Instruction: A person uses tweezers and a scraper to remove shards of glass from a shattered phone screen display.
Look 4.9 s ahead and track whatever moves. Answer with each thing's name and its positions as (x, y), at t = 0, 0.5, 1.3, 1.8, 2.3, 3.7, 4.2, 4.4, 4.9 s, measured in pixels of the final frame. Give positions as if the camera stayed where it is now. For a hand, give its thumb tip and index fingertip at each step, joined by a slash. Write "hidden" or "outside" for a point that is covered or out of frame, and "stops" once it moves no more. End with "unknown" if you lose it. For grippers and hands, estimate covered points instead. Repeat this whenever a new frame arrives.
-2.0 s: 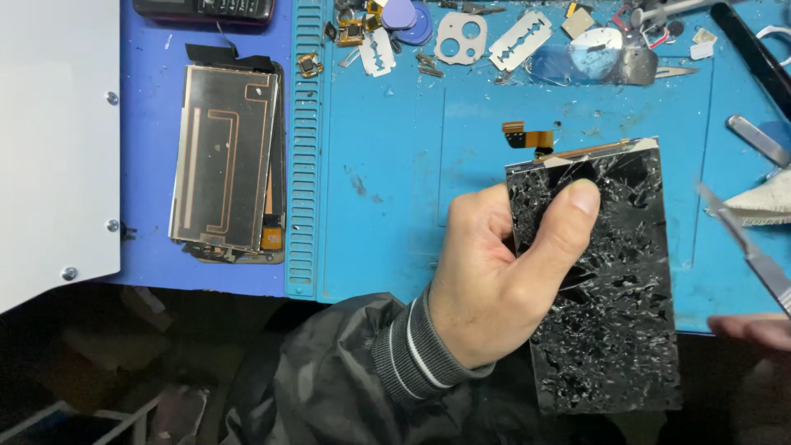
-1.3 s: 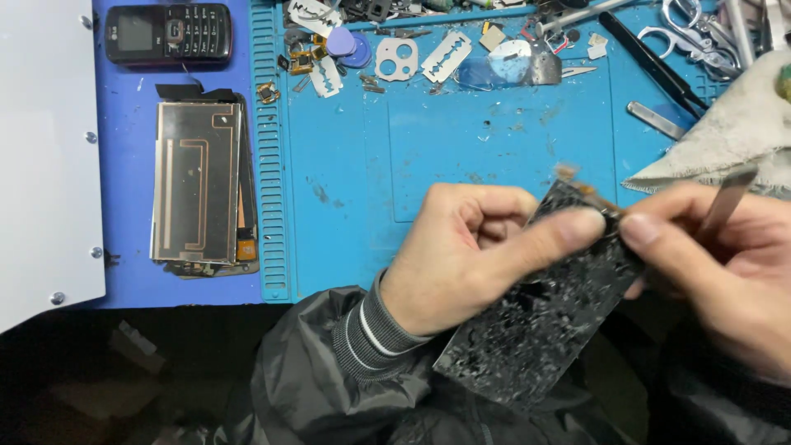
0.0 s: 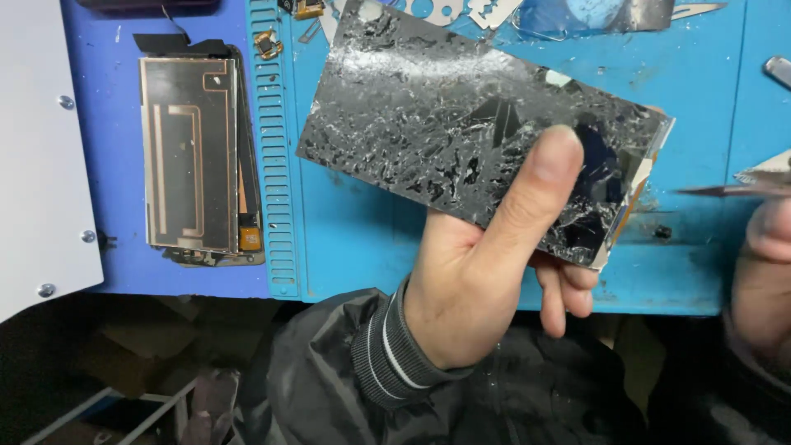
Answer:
shattered phone screen: (484, 133) (504, 138) (507, 142) (505, 140) (515, 150) (502, 139) (497, 137) (500, 136) (505, 137)
metal scalpel: (778, 213) (729, 216) (707, 217) (709, 218) (708, 226) (696, 210) (715, 214) (707, 209) (721, 193)
left hand: (559, 155)/(600, 220) (582, 163)/(615, 200) (589, 168)/(613, 223) (589, 175)/(616, 216) (624, 224)/(638, 193) (589, 181)/(612, 223) (587, 172)/(616, 211) (584, 170)/(612, 211) (581, 167)/(609, 220)

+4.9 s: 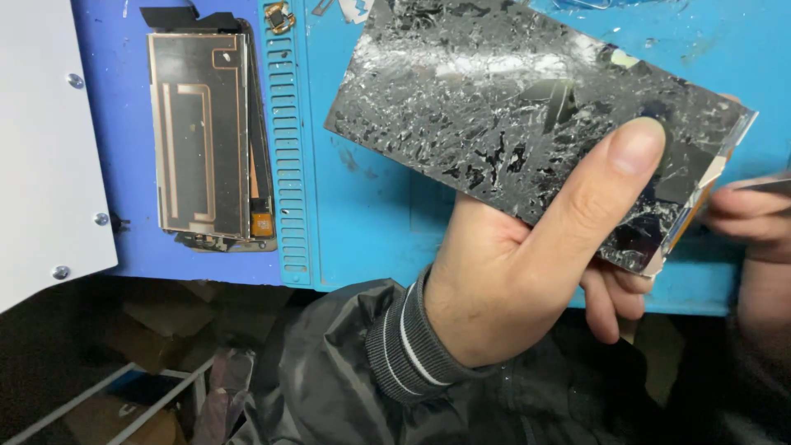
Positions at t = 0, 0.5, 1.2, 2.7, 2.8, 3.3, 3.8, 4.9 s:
shattered phone screen: (538, 121) (544, 130) (544, 129) (526, 126) (526, 126) (517, 129) stops
metal scalpel: (769, 187) (743, 194) hidden outside outside (725, 268) (722, 265) (739, 257)
left hand: (632, 157)/(658, 218) (643, 165)/(663, 233) (643, 177)/(660, 249) (640, 165)/(667, 191) (639, 162)/(667, 193) (625, 165)/(654, 181) (619, 168)/(649, 186) (635, 176)/(657, 192)
right hand: (749, 222)/(730, 190) (788, 193)/(759, 185) (779, 227)/(754, 213) outside/(728, 293) outside/(755, 289) outside/(775, 283) (752, 320)/(762, 275) (782, 310)/(757, 277)

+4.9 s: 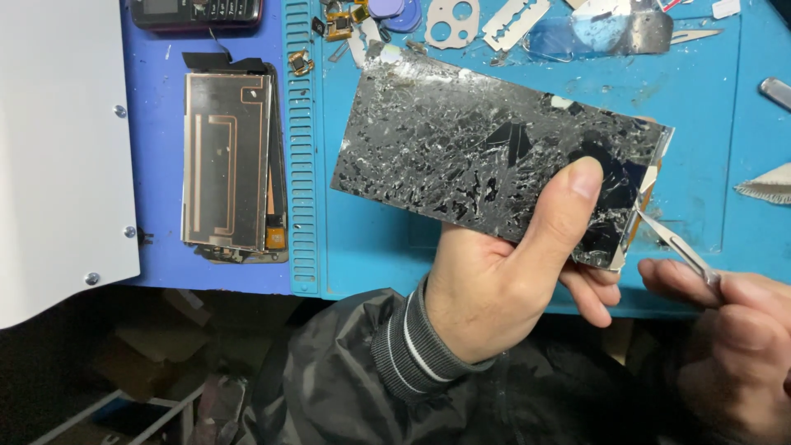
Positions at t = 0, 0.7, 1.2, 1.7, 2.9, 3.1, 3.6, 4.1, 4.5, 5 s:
shattered phone screen: (499, 157) (501, 158) (516, 160) (514, 156) (499, 156) (500, 157) (507, 156) (502, 158) (499, 165) (494, 170)
metal scalpel: (707, 272) (704, 275) (696, 278) (716, 286) (746, 273) (698, 275) (747, 269) (700, 275) (695, 271) (686, 278)
left hand: (592, 191)/(615, 206) (595, 196)/(613, 215) (577, 183)/(611, 221) (582, 184)/(630, 178) (586, 193)/(616, 193) (588, 190)/(616, 201) (586, 192)/(619, 182) (591, 194)/(615, 201) (592, 196)/(618, 224) (584, 189)/(612, 231)
right hand: (746, 318)/(724, 290) (740, 323)/(724, 291) (730, 329)/(727, 289) (769, 333)/(742, 294) (769, 325)/(751, 289) (755, 328)/(734, 300) (771, 315)/(735, 273) (727, 317)/(707, 310) (722, 319)/(721, 281) (708, 304)/(663, 274)

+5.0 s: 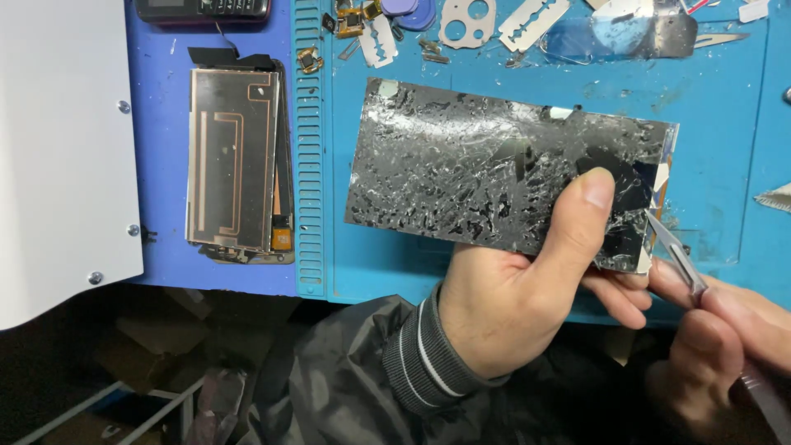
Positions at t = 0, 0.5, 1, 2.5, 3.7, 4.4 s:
shattered phone screen: (509, 174) (510, 177) (509, 176) (531, 211) (516, 207) (530, 206)
metal scalpel: (696, 284) (691, 285) (691, 283) (627, 254) (721, 315) (733, 272)
left hand: (605, 197)/(630, 240) (605, 202)/(630, 247) (605, 202)/(629, 232) (607, 235)/(612, 208) (622, 242)/(638, 254) (631, 250)/(644, 252)
right hand: (719, 312)/(673, 280) (706, 338)/(709, 289) (702, 312)/(661, 290) (644, 267)/(593, 248) outside/(765, 325) outside

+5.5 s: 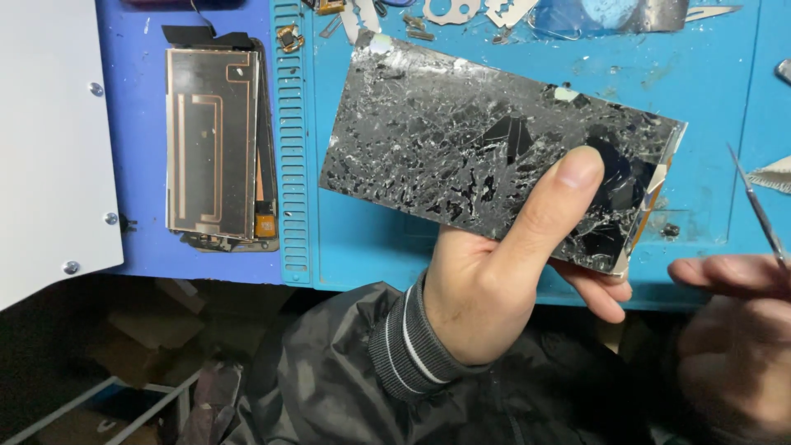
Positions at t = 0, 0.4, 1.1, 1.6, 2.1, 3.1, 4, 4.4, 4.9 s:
shattered phone screen: (501, 153) (499, 151) (499, 146) (498, 145) (603, 156) (644, 210) (624, 210) stops
metal scalpel: (776, 247) (768, 253) (726, 255) (670, 262) (762, 201) outside outside outside (779, 218)
left hand: (584, 176)/(617, 197) (570, 169)/(614, 210) (584, 163)/(624, 198) (579, 161)/(618, 197) (621, 363)/(682, 215) (612, 191)/(629, 123) (592, 191)/(607, 100) stops
right hand: (715, 325)/(709, 330) (787, 348)/(766, 286) (742, 348)/(756, 275) (719, 326)/(705, 288) (771, 266)/outside outside (784, 291)/(773, 267) outside/(778, 256) unknown

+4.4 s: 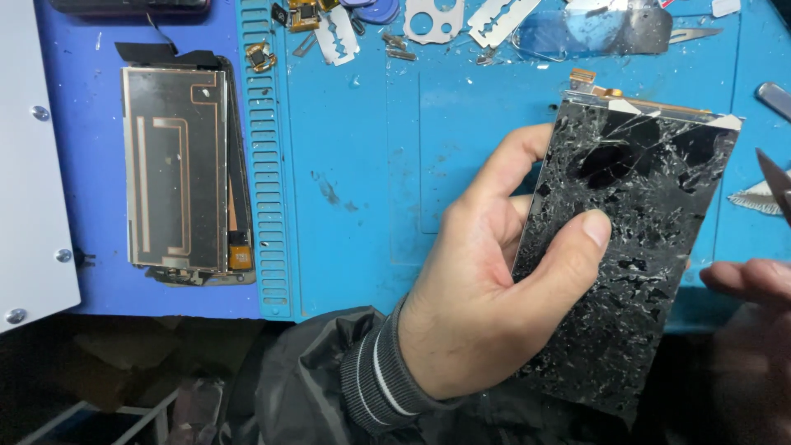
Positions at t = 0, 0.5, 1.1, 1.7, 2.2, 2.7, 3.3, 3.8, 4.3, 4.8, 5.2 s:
shattered phone screen: (624, 257) (627, 256) (645, 247) (631, 273) (625, 278) (626, 285) (631, 294) stops
metal scalpel: (781, 192) (755, 232) (735, 264) (720, 269) (713, 267) (710, 266) (708, 267) (705, 267) (704, 266) (706, 267) (701, 262)
left hand: (594, 239)/(602, 134) (596, 237)/(604, 137) (623, 258)/(609, 149) (609, 221)/(631, 177) (603, 222)/(633, 196) (608, 227)/(632, 205) (613, 230)/(643, 200) (615, 234)/(652, 202) (618, 231)/(652, 200) (616, 228)/(648, 209) (616, 232)/(636, 224)

